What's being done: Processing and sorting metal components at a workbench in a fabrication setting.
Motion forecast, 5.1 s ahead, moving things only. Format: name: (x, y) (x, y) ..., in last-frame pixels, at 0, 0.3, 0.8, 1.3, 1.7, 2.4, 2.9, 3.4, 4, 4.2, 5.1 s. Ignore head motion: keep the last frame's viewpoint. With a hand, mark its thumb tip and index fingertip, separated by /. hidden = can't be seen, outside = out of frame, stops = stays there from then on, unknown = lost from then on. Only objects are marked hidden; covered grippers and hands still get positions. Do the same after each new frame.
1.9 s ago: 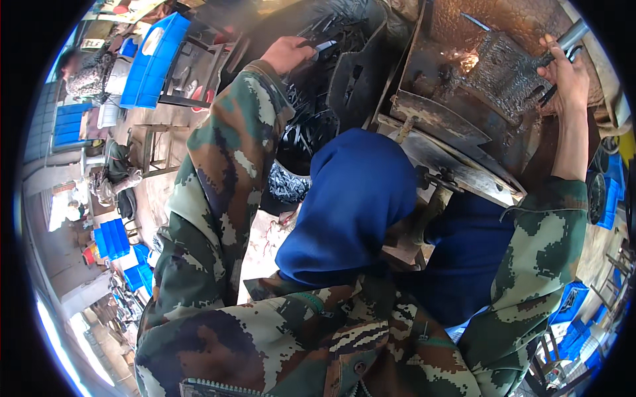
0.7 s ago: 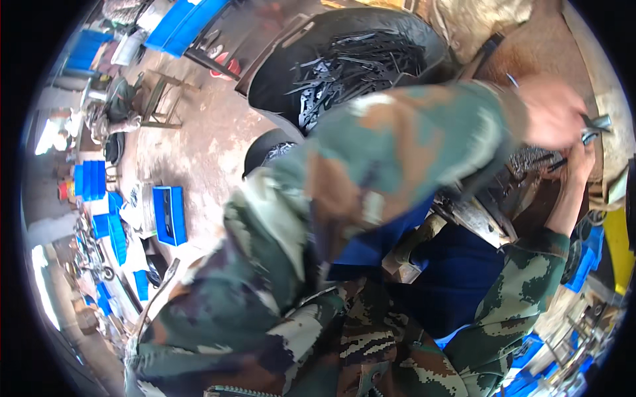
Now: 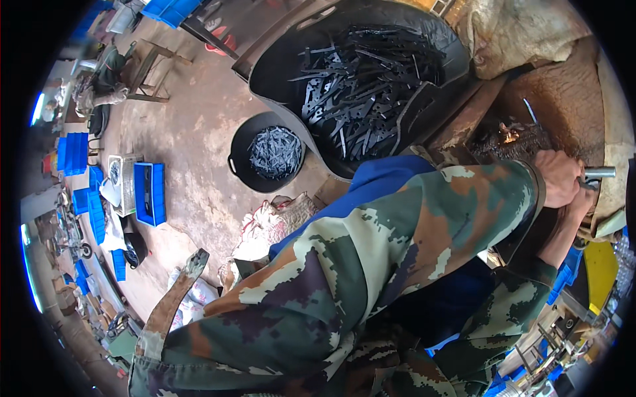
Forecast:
steel lever handle of the clamping fixture: (595, 173) (598, 176) (598, 174) (582, 200) (510, 260) (481, 261) (481, 261) (481, 261) (481, 261) (481, 261) (499, 263)
stack of flat dark metal pieces: (590, 185) (594, 193) (594, 183) (571, 205) (515, 232) (546, 227) (566, 224) (561, 228) (559, 238) (551, 243) (502, 254)
flat metal plier half: hidden hidden hidden (577, 157) (548, 149) (523, 154) (540, 200) (519, 171) (520, 179) (518, 178) hidden
flat metal plier half: hidden hidden hidden hidden hidden hidden (563, 207) (553, 210) (554, 217) (550, 234) hidden
left hand: (571, 182)/(571, 181) (578, 189)/(575, 183) (580, 179)/(577, 174) (567, 164)/(560, 154) (543, 155)/(534, 143) (513, 149)/(506, 142) (552, 193)/(543, 197) (509, 159)/(511, 157) (514, 164)/(515, 159) (518, 154)/(519, 146) (544, 154)/(540, 146)
right hand: (578, 173)/(576, 166) (576, 172)/(574, 168) (577, 173)/(578, 168) (562, 185)/(564, 180) (494, 238)/(506, 222) (536, 218)/(534, 211) (565, 208)/(564, 204) (563, 212)/(558, 205) (569, 225)/(561, 217) (568, 229)/(559, 223) (496, 249)/(503, 232)

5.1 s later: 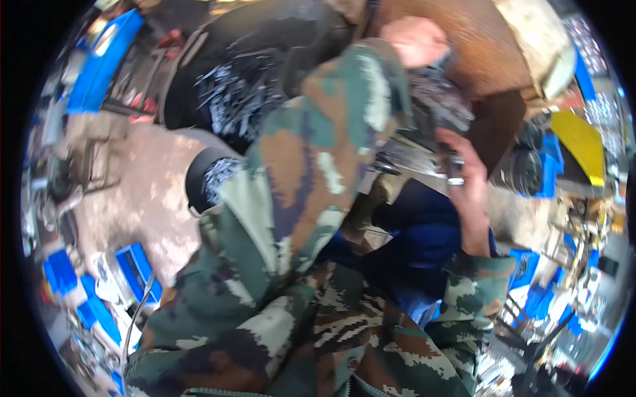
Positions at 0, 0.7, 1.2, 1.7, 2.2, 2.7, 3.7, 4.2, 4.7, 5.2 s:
steel lever handle of the clamping fixture: (454, 167) (508, 46) (506, 45) (488, 42) (490, 46) (495, 49) (490, 43) stops
stack of flat dark metal pieces: (454, 159) (514, 62) (510, 59) (493, 53) (490, 67) (493, 72) (488, 64) stops
flat metal plier half: hidden hidden hidden hidden hidden hidden (204, 92) (190, 80) (179, 68) (166, 62)
left hand: (443, 50)/(438, 47) (458, 48)/(454, 49) (451, 38)/(451, 40) (212, 84)/(199, 78) (223, 100)/(200, 92) (218, 105)/(199, 95) (211, 98)/(193, 103) (206, 94)/(190, 92) (191, 84)/(178, 80) (174, 73)/(165, 74)
right hand: (447, 158)/(442, 138) (496, 47)/(493, 48) (494, 42)/(491, 44) (486, 36)/(484, 31) (489, 39)/(487, 33) (491, 40)/(490, 33) (486, 35)/(486, 30) (486, 35)/(492, 32) (484, 33)/(488, 30) (484, 34)/(487, 29)

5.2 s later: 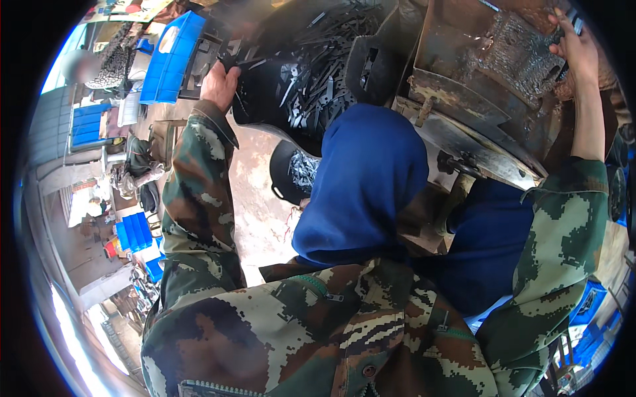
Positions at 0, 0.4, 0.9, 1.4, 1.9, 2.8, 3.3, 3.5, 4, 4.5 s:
steel lever handle of the clamping fixture: (565, 25) hidden hidden hidden hidden hidden hidden hidden hidden (582, 40)
stack of flat dark metal pieces: (570, 50) (574, 40) (577, 36) (577, 35) (576, 33) (577, 36) (577, 35) (576, 32) hidden (588, 61)
flat metal plier half: (228, 60) (263, 45) (299, 50) (291, 48) (284, 48) (284, 31) outside outside (554, 21) outside
left hand: (237, 69)/(229, 70) (278, 50)/(279, 51) (313, 52)/(307, 50) (305, 52)/(303, 49) (292, 50)/(298, 47) (284, 17)/(301, 16) outside outside (552, 30)/(555, 37) (535, 10)/(521, 3)

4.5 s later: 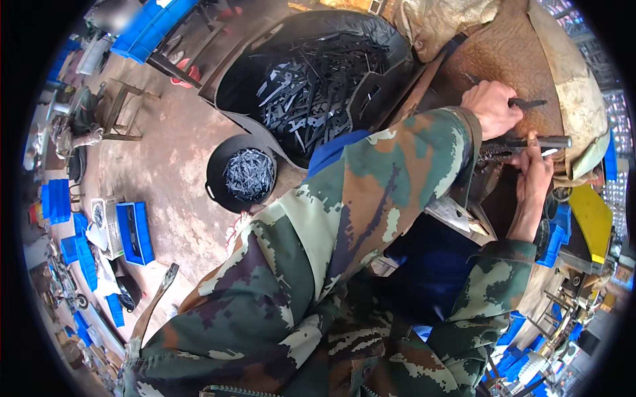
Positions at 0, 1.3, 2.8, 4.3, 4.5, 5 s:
steel lever handle of the clamping fixture: (545, 143) (452, 234) (452, 234) (545, 129) (543, 118) (542, 119)
stack of flat dark metal pieces: (542, 155) (521, 180) (520, 205) (533, 141) (532, 129) (535, 131)
flat metal plier half: hidden (506, 149) (517, 195) hidden hidden hidden
flat metal plier half: (523, 103) (492, 129) (472, 150) hidden hidden hidden
left hand: (518, 115)/(509, 103) (486, 136)/(481, 138) (465, 142)/(466, 138) (481, 117)/(481, 114) (483, 116)/(483, 115) (503, 118)/(500, 115)
right hand: (531, 138)/(527, 136) (519, 164)/(515, 159) (532, 191)/(524, 188) (525, 125)/(523, 127) (527, 118)/(527, 122) (529, 116)/(529, 119)

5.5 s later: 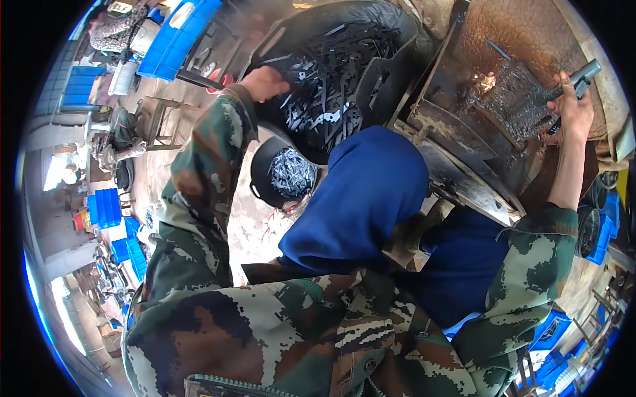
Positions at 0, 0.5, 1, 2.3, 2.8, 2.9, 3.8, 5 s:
flat metal plier half: hidden hidden hidden (271, 76) (286, 66) (303, 65) (308, 75) (333, 50)
left hand: (290, 85)/(283, 87) (291, 100)/(277, 79) (292, 97)/(283, 84) (270, 84)/(265, 80) (284, 76)/(292, 84) (301, 72)/(311, 80) (318, 80)/(322, 77) (329, 60)/(343, 55)

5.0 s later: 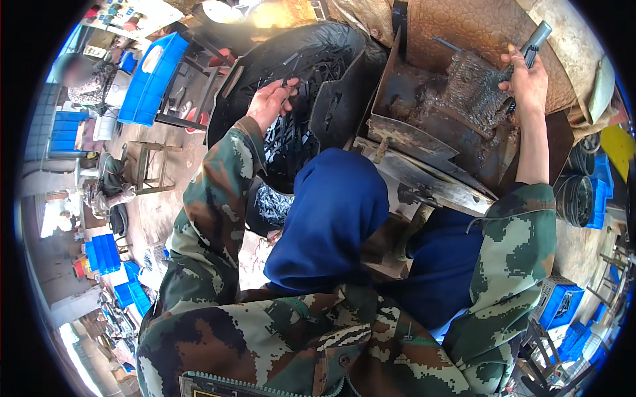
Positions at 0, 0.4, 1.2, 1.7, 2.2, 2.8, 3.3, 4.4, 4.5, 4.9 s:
steel lever handle of the clamping fixture: (532, 45) (534, 43) (534, 44) (539, 45) (518, 159) (465, 209) stops
stack of flat dark metal pieces: (529, 62) (527, 59) (521, 57) (529, 63) (507, 144) (517, 142) (528, 117) (541, 158) (536, 159) (510, 161)
flat metal plier half: hidden hidden hidden hidden hidden (475, 114) (510, 93) (528, 135) (529, 140) hidden
flat metal plier half: (286, 81) (289, 68) (503, 27) (499, 33) (472, 43) (453, 93) (496, 80) (462, 108) stops
left hand: (284, 92)/(297, 84) (284, 77)/(304, 79) (505, 39)/(513, 53) (490, 45)/(494, 55) (472, 54)/(470, 56) (444, 98)/(437, 93) (493, 95)/(490, 106) (444, 105)/(455, 104) (445, 104)/(453, 102) (449, 97)/(448, 93)
right hand: (511, 46)/(512, 51) (512, 46)/(512, 52) (508, 51)/(511, 56) (511, 51)/(512, 55) (478, 155)/(482, 135) (498, 144)/(495, 141) (512, 100)/(509, 98) (548, 131)/(538, 129) (544, 131)/(535, 132) (497, 156)/(497, 151)

